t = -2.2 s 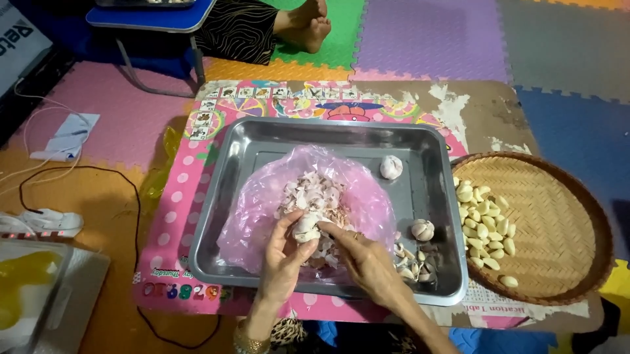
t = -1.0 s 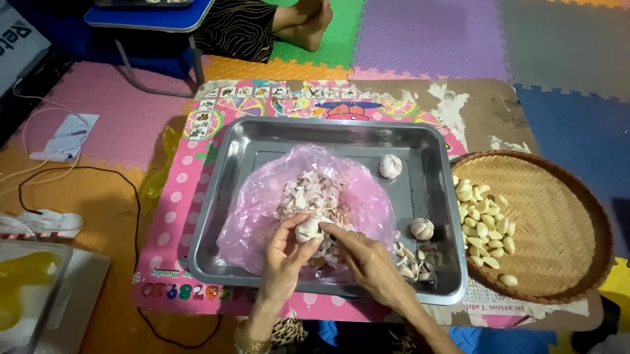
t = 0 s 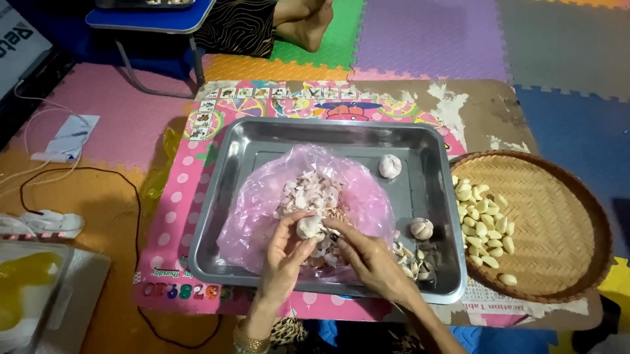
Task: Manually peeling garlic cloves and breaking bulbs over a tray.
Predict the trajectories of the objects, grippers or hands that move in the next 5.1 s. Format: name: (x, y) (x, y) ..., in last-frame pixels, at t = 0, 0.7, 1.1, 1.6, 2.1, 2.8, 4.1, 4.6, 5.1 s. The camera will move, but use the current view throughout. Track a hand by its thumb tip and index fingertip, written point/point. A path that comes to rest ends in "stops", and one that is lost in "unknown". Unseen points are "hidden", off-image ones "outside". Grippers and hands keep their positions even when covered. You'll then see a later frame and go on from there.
small paring knife: (332, 232) (344, 221) (333, 234) hidden hidden hidden hidden hidden hidden
right hand: (339, 247)/(325, 220) (350, 238)/(340, 208) (340, 251)/(330, 223) (343, 256)/(328, 223) (345, 253)/(326, 222) (335, 244)/(329, 214) (343, 238)/(332, 216) (331, 239)/(323, 218) (339, 245)/(325, 217)

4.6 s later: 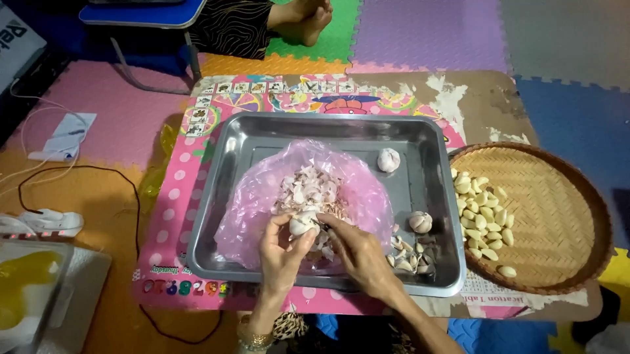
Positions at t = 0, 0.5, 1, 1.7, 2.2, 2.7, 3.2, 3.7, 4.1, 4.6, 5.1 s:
left hand: (311, 237)/(297, 214) (306, 235)/(301, 204) (309, 237)/(305, 210) (305, 232)/(302, 205) (307, 232)/(306, 207) (310, 234)/(302, 208) (311, 235)/(307, 210) (312, 242)/(314, 232) (314, 243)/(314, 235) (314, 253)/(317, 242) (316, 243)/(300, 209)
right hand: (328, 236)/(320, 216) (337, 242)/(322, 215) (338, 245)/(323, 223) (339, 247)/(322, 220) (340, 249)/(324, 223) (338, 250)/(322, 220) (335, 246)/(321, 217) (337, 239)/(325, 216) (336, 248)/(324, 222) (340, 252)/(327, 225) (339, 253)/(324, 225)

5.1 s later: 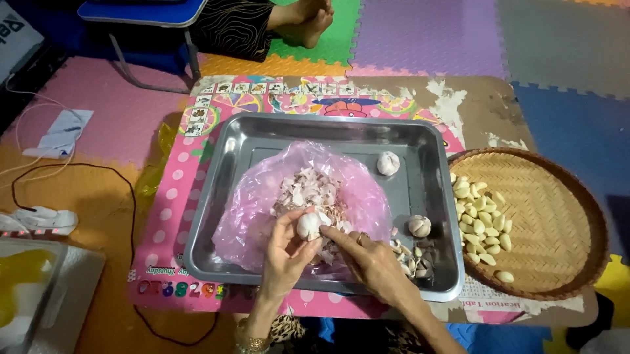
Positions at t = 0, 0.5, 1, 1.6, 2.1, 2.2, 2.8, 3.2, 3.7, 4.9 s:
right hand: (341, 255)/(327, 226) (340, 251)/(327, 225) (342, 249)/(327, 225) (345, 254)/(330, 226) (343, 250)/(330, 223) (344, 252)/(333, 225) (345, 261)/(328, 231) (353, 242)/(340, 219) (349, 258)/(332, 230) (338, 250)/(326, 222)

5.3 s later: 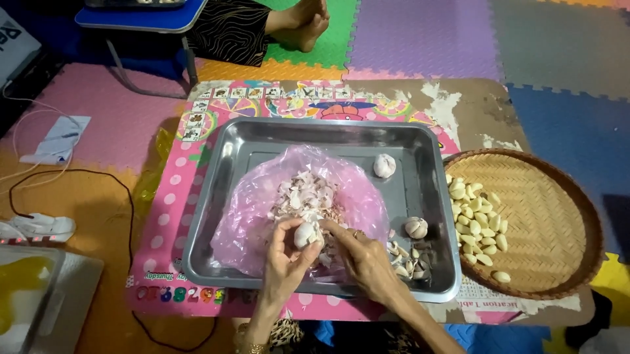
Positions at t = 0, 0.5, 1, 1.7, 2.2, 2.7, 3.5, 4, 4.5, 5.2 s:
small paring knife: hidden hidden (333, 242) (341, 231) (347, 223) (333, 231) (342, 226) hidden hidden hidden
left hand: (319, 248)/(304, 222) (319, 255)/(308, 224) (317, 250)/(304, 216) (317, 252)/(304, 220) (306, 250)/(303, 215) (305, 250)/(301, 215) (316, 244)/(303, 210) (322, 249)/(312, 214) stops
right hand: (338, 250)/(325, 219) (341, 237)/(332, 212) (334, 250)/(324, 224) (345, 245)/(333, 217) (352, 234)/(343, 205) (336, 240)/(320, 218) (348, 238)/(336, 209) (342, 254)/(330, 222) (348, 257)/(332, 227) (352, 258)/(334, 226)

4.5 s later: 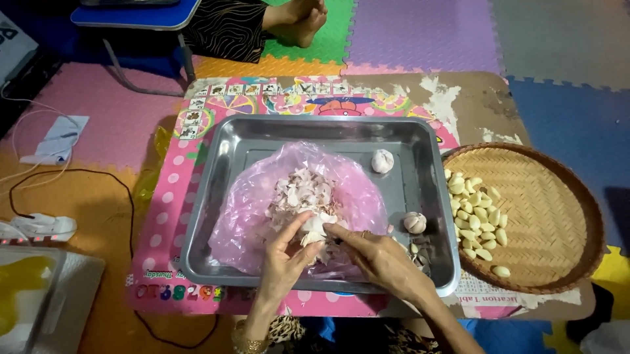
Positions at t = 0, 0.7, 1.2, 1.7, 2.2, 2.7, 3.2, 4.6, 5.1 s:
left hand: (320, 247)/(308, 211) (320, 249)/(312, 213) (319, 248)/(310, 212) (315, 246)/(302, 215) (318, 247)/(309, 218) (318, 251)/(307, 222) (315, 247)/(303, 215) (315, 246)/(304, 215) (314, 245)/(297, 219)
right hand: (346, 255)/(329, 225) (350, 256)/(332, 224) (347, 256)/(330, 225) (334, 250)/(322, 222) (336, 250)/(322, 224) (344, 236)/(331, 212) (334, 246)/(320, 219) (342, 257)/(324, 225) (335, 251)/(319, 221)

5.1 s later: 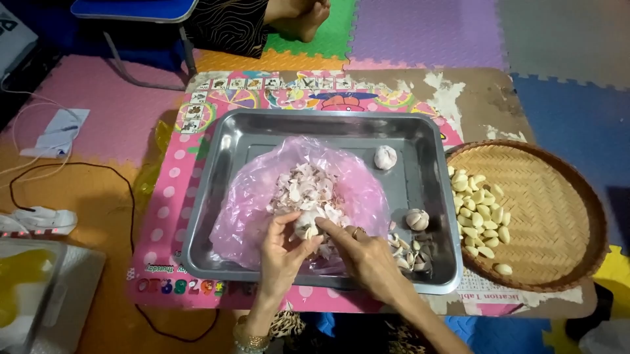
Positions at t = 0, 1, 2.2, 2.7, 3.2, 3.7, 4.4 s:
small paring knife: hidden hidden (331, 229) (332, 229) (334, 228) (339, 226) (345, 222)
right hand: (338, 248)/(323, 217) (338, 234)/(328, 211) (338, 242)/(324, 219) (339, 243)/(329, 218) (340, 239)/(327, 215) (340, 243)/(327, 218) (353, 240)/(345, 210)

